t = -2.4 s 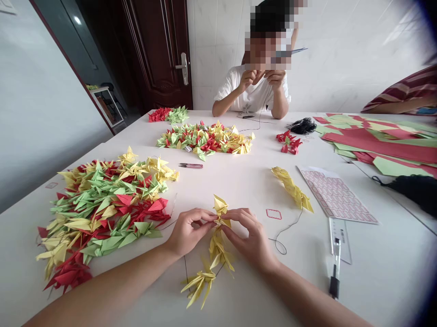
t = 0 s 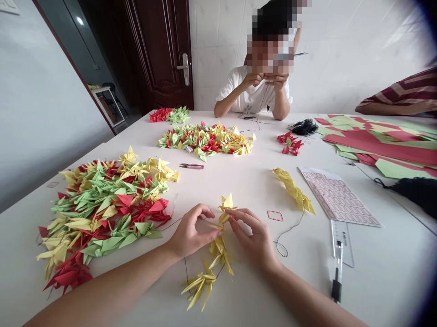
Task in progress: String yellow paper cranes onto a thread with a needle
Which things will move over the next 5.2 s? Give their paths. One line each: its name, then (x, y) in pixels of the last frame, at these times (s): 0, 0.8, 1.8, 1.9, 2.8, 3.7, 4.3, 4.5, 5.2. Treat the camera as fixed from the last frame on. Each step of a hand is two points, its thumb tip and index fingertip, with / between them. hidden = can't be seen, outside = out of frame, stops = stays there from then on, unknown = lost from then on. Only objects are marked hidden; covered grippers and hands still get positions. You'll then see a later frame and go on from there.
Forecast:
string of yellow paper cranes: (215, 252) (208, 248) (204, 251) (204, 251) (206, 251) (206, 252) (205, 251) (206, 255) (204, 257)
left hand: (221, 231)/(215, 220) (206, 227)/(215, 220) (217, 227)/(217, 223) (218, 226)/(218, 225) (215, 222)/(216, 227) (216, 237)/(215, 232) (217, 239)/(216, 240) (216, 241)/(224, 247) (222, 229)/(220, 226)
right hand: (232, 219)/(224, 212) (234, 215)/(230, 209) (221, 225)/(226, 230) (221, 224)/(226, 230) (235, 231)/(226, 212) (232, 221)/(226, 220) (236, 218)/(228, 216) (233, 221)/(225, 215) (230, 239)/(214, 220)

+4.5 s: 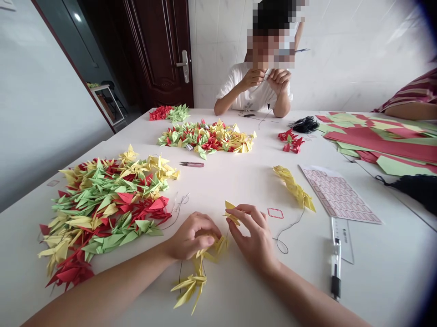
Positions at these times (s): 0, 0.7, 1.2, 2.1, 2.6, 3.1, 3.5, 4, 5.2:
left hand: (217, 238)/(225, 245) (222, 226)/(220, 223) (216, 217)/(215, 224) (217, 222)/(216, 226) (214, 220)/(214, 225) (212, 220)/(213, 225) (215, 220)/(211, 226) (212, 220)/(214, 223) (216, 225)/(215, 219)
right hand: (233, 218)/(226, 213) (231, 236)/(214, 217) (224, 227)/(217, 225) (229, 222)/(221, 222) (233, 221)/(224, 222) (233, 221)/(227, 222) (234, 222)/(226, 224) (230, 223)/(225, 221) (224, 226)/(221, 226)

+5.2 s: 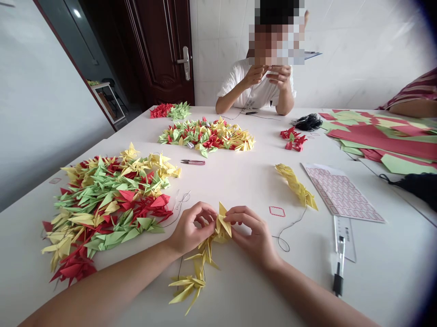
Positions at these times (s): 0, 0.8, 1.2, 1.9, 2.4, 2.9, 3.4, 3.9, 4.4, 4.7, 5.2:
left hand: (218, 222)/(216, 217) (219, 221)/(223, 225) (219, 222)/(220, 228) (220, 222)/(221, 229) (217, 214)/(223, 222) (217, 221)/(218, 227) (218, 229)/(218, 233) (219, 229)/(225, 227) (220, 221)/(215, 227) (217, 218)/(214, 223) (215, 213)/(208, 224)
right hand: (226, 224)/(223, 224) (232, 218)/(229, 221) (234, 212)/(231, 219) (231, 211)/(230, 222) (226, 224)/(222, 222) (239, 212)/(230, 209) (229, 215)/(226, 214) (236, 214)/(230, 210) (226, 226)/(225, 224) (229, 222)/(225, 219) (231, 215)/(233, 230)

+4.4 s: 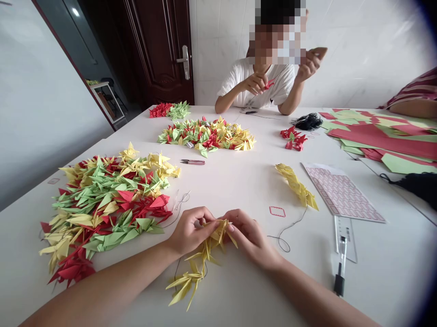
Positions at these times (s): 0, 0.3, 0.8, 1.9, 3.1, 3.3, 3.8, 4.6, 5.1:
left hand: (220, 222)/(215, 227) (217, 218)/(213, 224) (215, 214)/(208, 225) (213, 214)/(208, 230) (218, 228)/(217, 222) (218, 225)/(218, 225) (217, 220)/(214, 223) stops
right hand: (226, 227)/(225, 224) (229, 223)/(225, 219) (231, 216)/(234, 231) (231, 215)/(237, 235) (229, 222)/(225, 223) (230, 223)/(225, 225) (234, 220)/(228, 224) stops

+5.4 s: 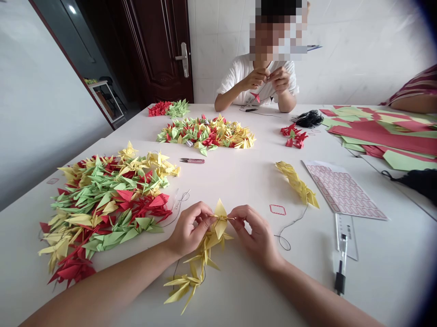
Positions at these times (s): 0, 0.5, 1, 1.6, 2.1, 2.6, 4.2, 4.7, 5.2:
string of yellow paper cranes: (206, 250) (206, 250) (205, 250) (205, 252) (205, 251) (216, 242) (185, 239) (203, 234) (209, 228)
left hand: (215, 217)/(212, 222) (214, 216)/(213, 220) (214, 225)/(224, 222) (219, 221)/(222, 221) (220, 220)/(221, 218) (203, 205)/(212, 206) unknown
right hand: (234, 218)/(229, 221) (233, 218)/(227, 216) (229, 221)/(219, 219) (228, 220)/(223, 222) (239, 206)/(238, 212) (263, 202)/(261, 198) (250, 218)/(244, 218) (220, 243)/(225, 228) (231, 224)/(227, 209)

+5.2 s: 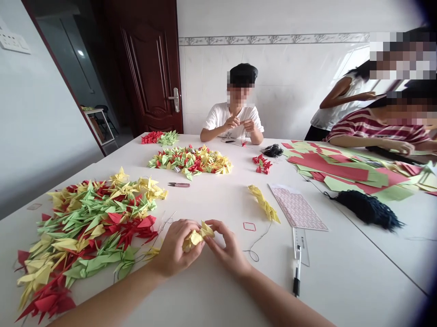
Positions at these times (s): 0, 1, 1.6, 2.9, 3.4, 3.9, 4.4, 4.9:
string of yellow paper cranes: (190, 240) (189, 234) (190, 231) (187, 237) (186, 233) (190, 234) (194, 233) (194, 236)
left hand: (200, 241)/(201, 234) (201, 249)/(192, 227) (192, 225)/(194, 228) (202, 240)/(205, 223) (192, 231)/(192, 239) (193, 228)/(195, 236) (195, 230)/(198, 238) (194, 232)/(198, 240)
right hand: (207, 237)/(205, 225) (215, 223)/(211, 223) (214, 225)/(210, 225) (207, 235)/(203, 233) (211, 229)/(207, 230) (204, 238)/(201, 232) (205, 239)/(199, 231) (206, 240)/(201, 238)

